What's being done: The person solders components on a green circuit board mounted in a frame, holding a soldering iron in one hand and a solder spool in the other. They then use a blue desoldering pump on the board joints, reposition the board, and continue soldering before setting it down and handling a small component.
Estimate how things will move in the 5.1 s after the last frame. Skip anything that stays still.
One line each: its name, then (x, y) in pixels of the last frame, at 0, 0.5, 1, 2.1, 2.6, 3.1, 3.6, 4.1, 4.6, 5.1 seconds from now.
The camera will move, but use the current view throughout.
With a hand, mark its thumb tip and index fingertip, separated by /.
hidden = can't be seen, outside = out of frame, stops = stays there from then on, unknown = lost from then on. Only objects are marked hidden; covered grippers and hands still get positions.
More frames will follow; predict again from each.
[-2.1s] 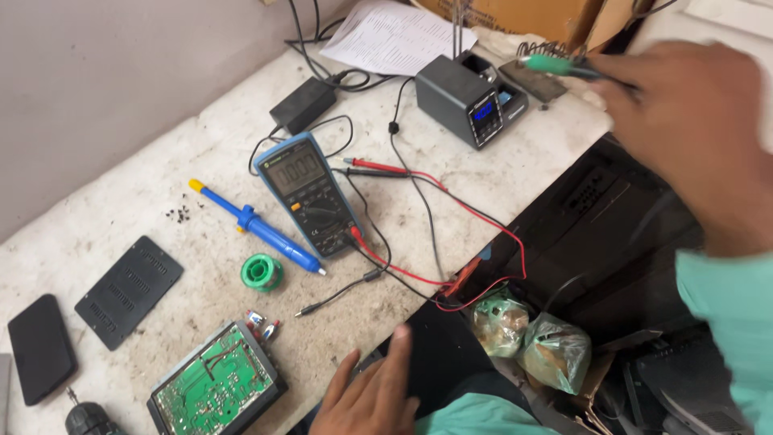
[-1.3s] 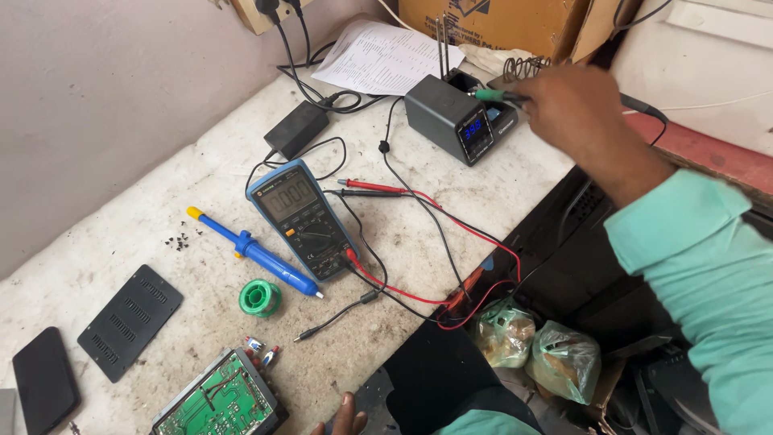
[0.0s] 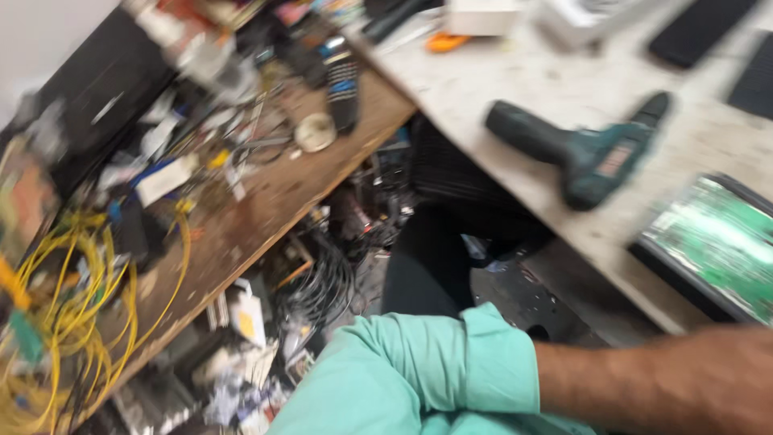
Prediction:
small blue switch component with red tip: hidden hidden hidden (476, 335) (501, 349) (560, 346) hidden hidden hidden (273, 199)
small blue switch component with red tip: outside outside outside outside outside outside outside outside outside (527, 337)
left hand: (771, 426)/(769, 410) (463, 278)/(461, 258) (402, 269)/(400, 251) (451, 318)/(473, 318) (490, 349)/(501, 324) (492, 335)/(493, 329) (485, 359)/(496, 334) (317, 210)/(315, 194) (362, 258)/(361, 238) (516, 348)/(522, 320)

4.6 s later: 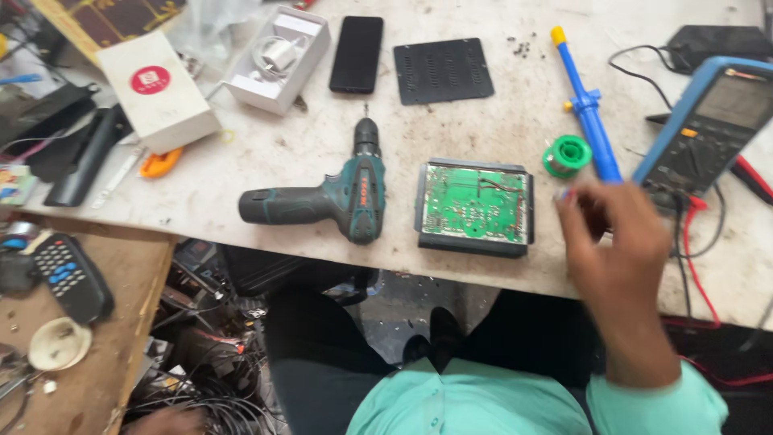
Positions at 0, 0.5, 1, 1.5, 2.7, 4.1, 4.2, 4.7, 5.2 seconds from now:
small blue switch component with red tip: (564, 195) (393, 372) (373, 391) (393, 359) (391, 393) outside outside hidden hidden
left hand: (232, 394)/(217, 374) (393, 389)/(380, 364) (360, 402)/(353, 381) (372, 394)/(367, 394) (363, 431)/(348, 414) outside outside (432, 421)/(409, 359) (410, 420)/(393, 341)
right hand: (543, 210)/(554, 201) (408, 374)/(395, 361) (406, 386)/(390, 347) (423, 340)/(413, 325) (411, 397)/(396, 382) (425, 362)/(421, 357) (426, 367)/(420, 359) (441, 377)/(384, 347) (490, 276)/(538, 174)

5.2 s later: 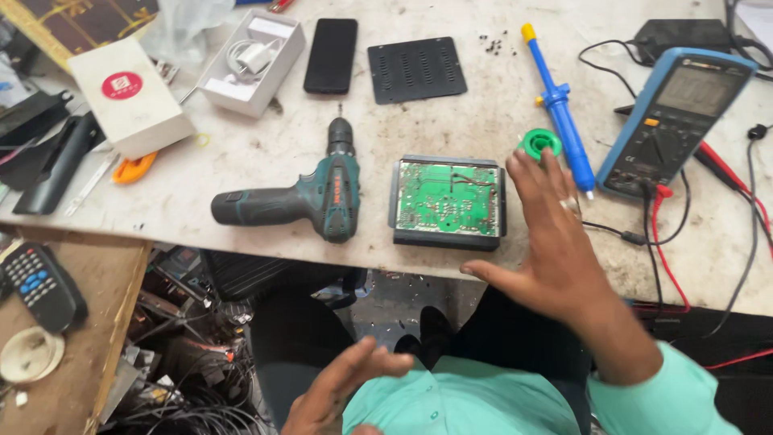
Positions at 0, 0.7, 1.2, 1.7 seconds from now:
green circuit board in black frame: (449, 202) (470, 243) (461, 258) (426, 223)
left hand: (390, 416)/(372, 338) (406, 322)/(380, 264) (412, 342)/(383, 285) (414, 295)/(371, 244)
right hand: (467, 271)/(507, 168) (487, 301)/(560, 227) (495, 325)/(568, 228) (465, 282)/(505, 186)

